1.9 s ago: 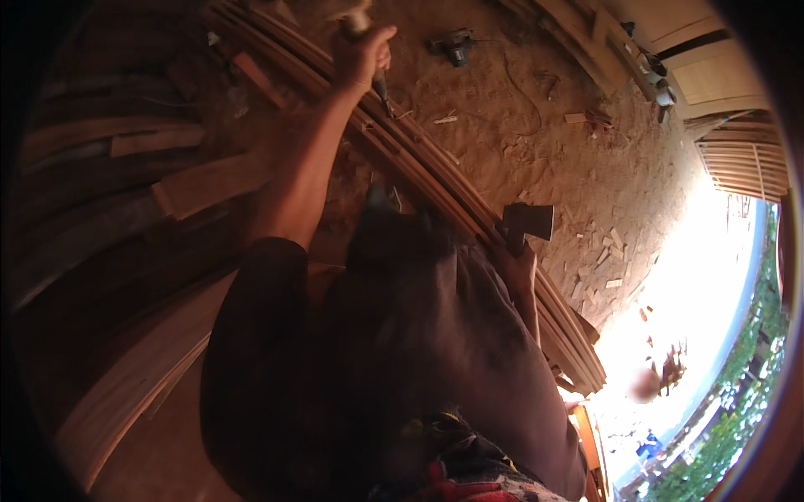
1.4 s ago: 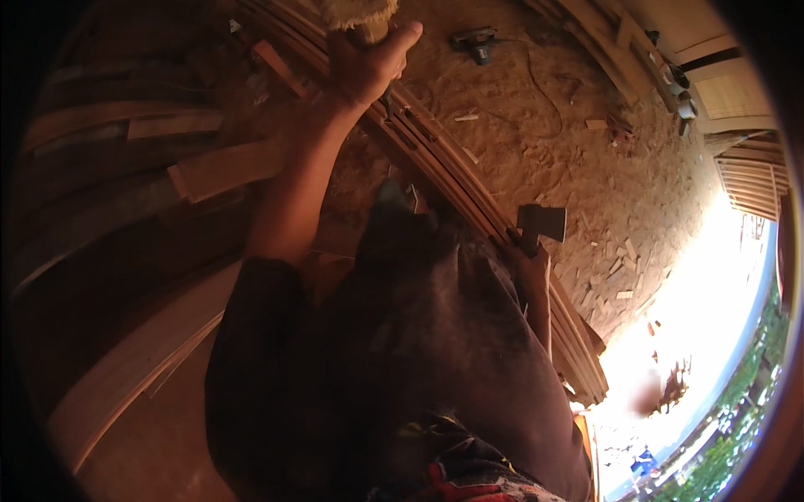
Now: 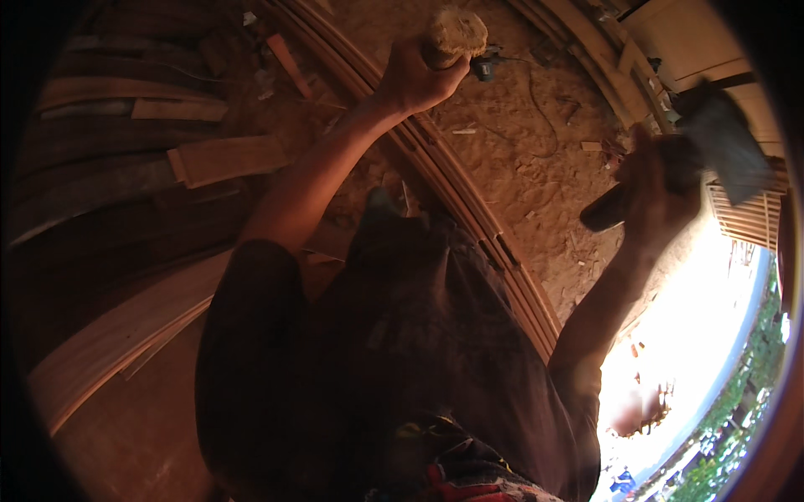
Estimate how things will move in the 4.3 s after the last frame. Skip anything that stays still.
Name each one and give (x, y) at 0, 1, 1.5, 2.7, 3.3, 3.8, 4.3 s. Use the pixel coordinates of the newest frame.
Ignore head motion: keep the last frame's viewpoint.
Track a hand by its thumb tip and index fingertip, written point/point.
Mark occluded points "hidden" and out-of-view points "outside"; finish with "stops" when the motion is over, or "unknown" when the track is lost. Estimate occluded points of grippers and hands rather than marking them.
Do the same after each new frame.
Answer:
chisel with mushroomed wooden handle: (436, 60) (418, 74) (425, 95) (375, 62) (320, 62) (334, 38) (356, 49)
hatchet with dark handle: (685, 161) (543, 66) (508, 77) (501, 220) (482, 214) (461, 188) (482, 230)
left hand: (470, 57)/(467, 51) (455, 71)/(445, 62) (456, 92)/(446, 82) (412, 51)/(398, 63) (335, 47)/(344, 40) (358, 13)/(351, 23) (368, 24)/(373, 20)
right hand: (652, 138)/(657, 135) (529, 108)/(540, 82) (520, 108)/(530, 88) (479, 236)/(493, 231) (472, 240)/(479, 230) (463, 219)/(468, 212) (474, 249)/(485, 236)

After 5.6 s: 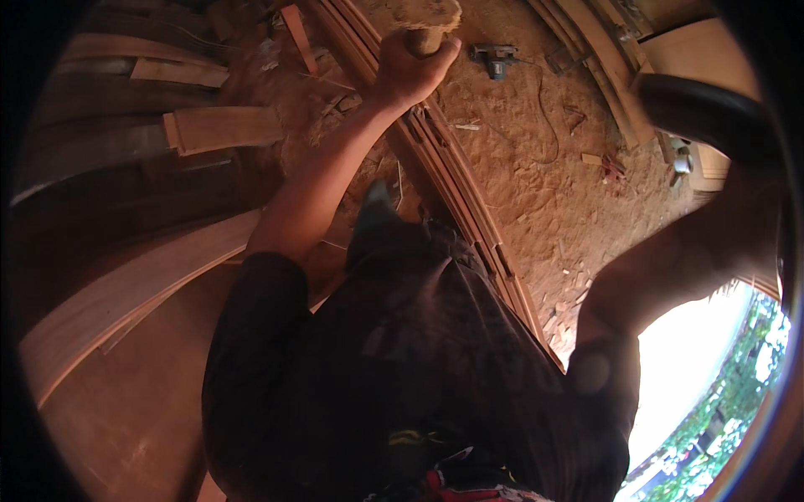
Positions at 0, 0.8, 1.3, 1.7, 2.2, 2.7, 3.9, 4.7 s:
chisel with mushroomed wooden handle: (422, 50) (430, 77) (425, 86) (411, 84) (415, 38) (414, 63) (433, 58) (400, 64)
hatchet with dark handle: (722, 119) (478, 44) (567, 164) (556, 178) (543, 197) (548, 222) (712, 108) (593, 140)
left hand: (457, 48)/(447, 56) (462, 62)/(453, 60) (464, 80)/(451, 66) (461, 84)/(447, 77) (448, 5)/(427, 9) (451, 32)/(436, 39) (460, 61)/(457, 54) (453, 55)/(435, 62)
right hand: (659, 72)/(680, 57) (504, 64)/(506, 45) (533, 185)/(553, 178) (522, 192)/(539, 190) (512, 208)/(526, 207) (518, 227)/(530, 229) (617, 74)/(652, 38) (557, 156)/(577, 142)

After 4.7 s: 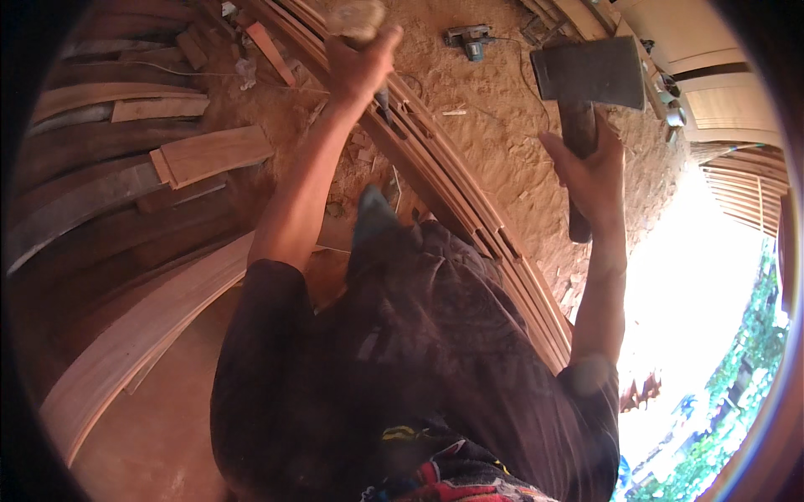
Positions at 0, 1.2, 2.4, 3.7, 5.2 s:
chisel with mushroomed wooden handle: (369, 65) (336, 35) (403, 72) (341, 48) (401, 54)
hatchet with dark handle: (579, 110) (537, 155) (457, 25) (533, 93) hidden
left hand: (420, 46)/(405, 57) outside (418, 38)/(410, 32) (353, 10)/(326, 19) (434, 47)/(421, 29)
right hand: (544, 133)/(563, 114) (510, 174)/(524, 168) (466, 66)/(478, 43) (508, 123)/(526, 101) unknown

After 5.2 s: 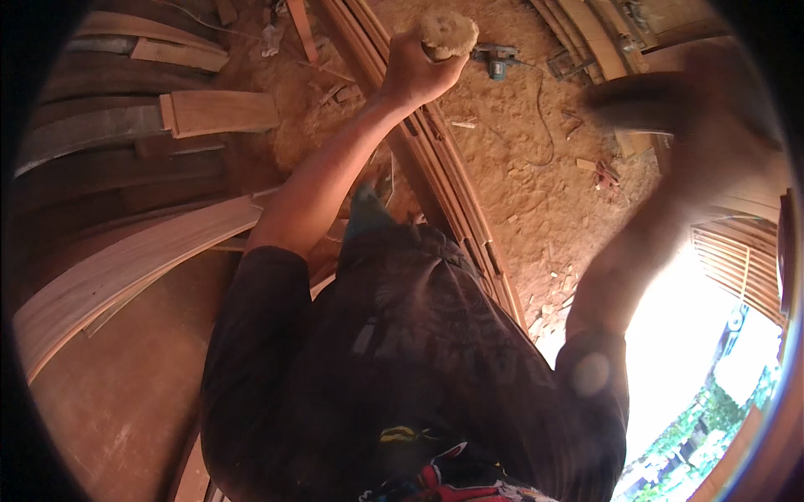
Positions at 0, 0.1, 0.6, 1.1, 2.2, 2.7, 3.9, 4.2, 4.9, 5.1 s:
chisel with mushroomed wooden handle: (436, 53) (428, 63) (418, 55) (415, 53) (463, 53) (462, 68) (448, 65) (431, 65) (475, 202) (474, 211)
hatchet with dark handle: hidden (490, 42) (580, 168) (558, 181) hidden (755, 175) (551, 221) (504, 250) (518, 255) (523, 253)
left hand: (469, 54)/(461, 34) (463, 50)/(457, 33) (462, 38)/(452, 48) (453, 20)/outside (500, 42)/(496, 37) (493, 70)/(493, 54) (467, 51)/(454, 56) (470, 57)/(459, 53) (493, 243)/(518, 219) (489, 259)/(515, 237)

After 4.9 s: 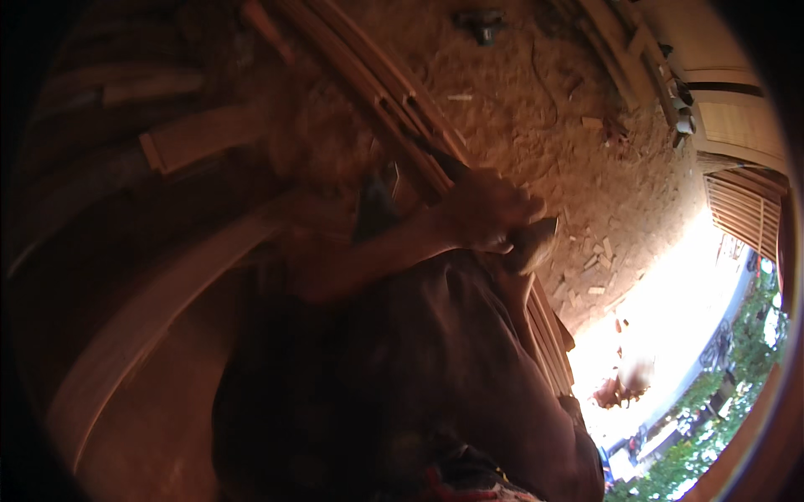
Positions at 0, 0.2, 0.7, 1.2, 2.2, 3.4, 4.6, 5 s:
chisel with mushroomed wooden handle: (484, 201) (484, 209) (417, 70) (417, 67) (484, 62) (463, 71) (428, 46) (423, 48)
hatchet with dark handle: (534, 241) (539, 239) (515, 236) (515, 234) (648, 120) (589, 69) (537, 224) (553, 213)
left hand: (507, 241)/(531, 216) (504, 257)/(529, 233) (449, 13)/(435, 29) (456, 13)/(426, 17) (540, 51)/(531, 50) (501, 74)/(497, 60) (484, 8)/(451, 19) (481, 15)/(455, 12)
right hand: (492, 247)/(503, 238) (491, 253)/(504, 244) (487, 255)/(501, 240) (487, 255)/(504, 242) (651, 133)/(657, 108) (602, 76)/(610, 47) (507, 239)/(521, 241) (523, 228)/(537, 223)

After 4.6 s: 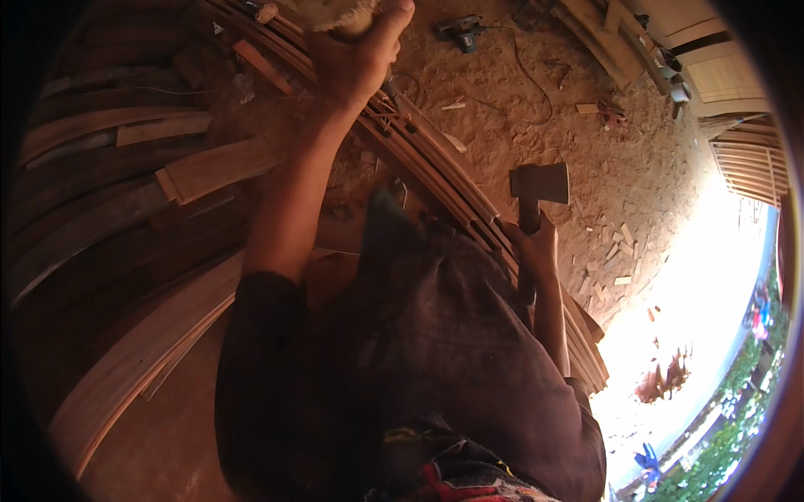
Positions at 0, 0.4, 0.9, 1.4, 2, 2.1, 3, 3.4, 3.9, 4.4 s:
chisel with mushroomed wooden handle: (363, 45) (368, 50) (410, 44) (400, 52) (414, 71) (412, 73) (357, 63) (345, 48) (345, 57) (368, 70)
hatchet with dark handle: (531, 203) (545, 188) (686, 101) (679, 23) outside hidden (505, 206) stops
left hand: (400, 3)/(375, 19) (408, 10)/(387, 15) (443, 27)/(435, 20) (443, 51)/(435, 42) (451, 57)/(444, 52) (446, 61)/(439, 56) (384, 30)/(371, 50) (362, 18)/(345, 33) (380, 36)/(367, 51) (384, 33)/(371, 43)
right hand: (504, 223)/(519, 224) (516, 208)/(531, 202) (602, 72)/(628, 58) (625, 15)/outside (583, 14)/(606, 0) unknown

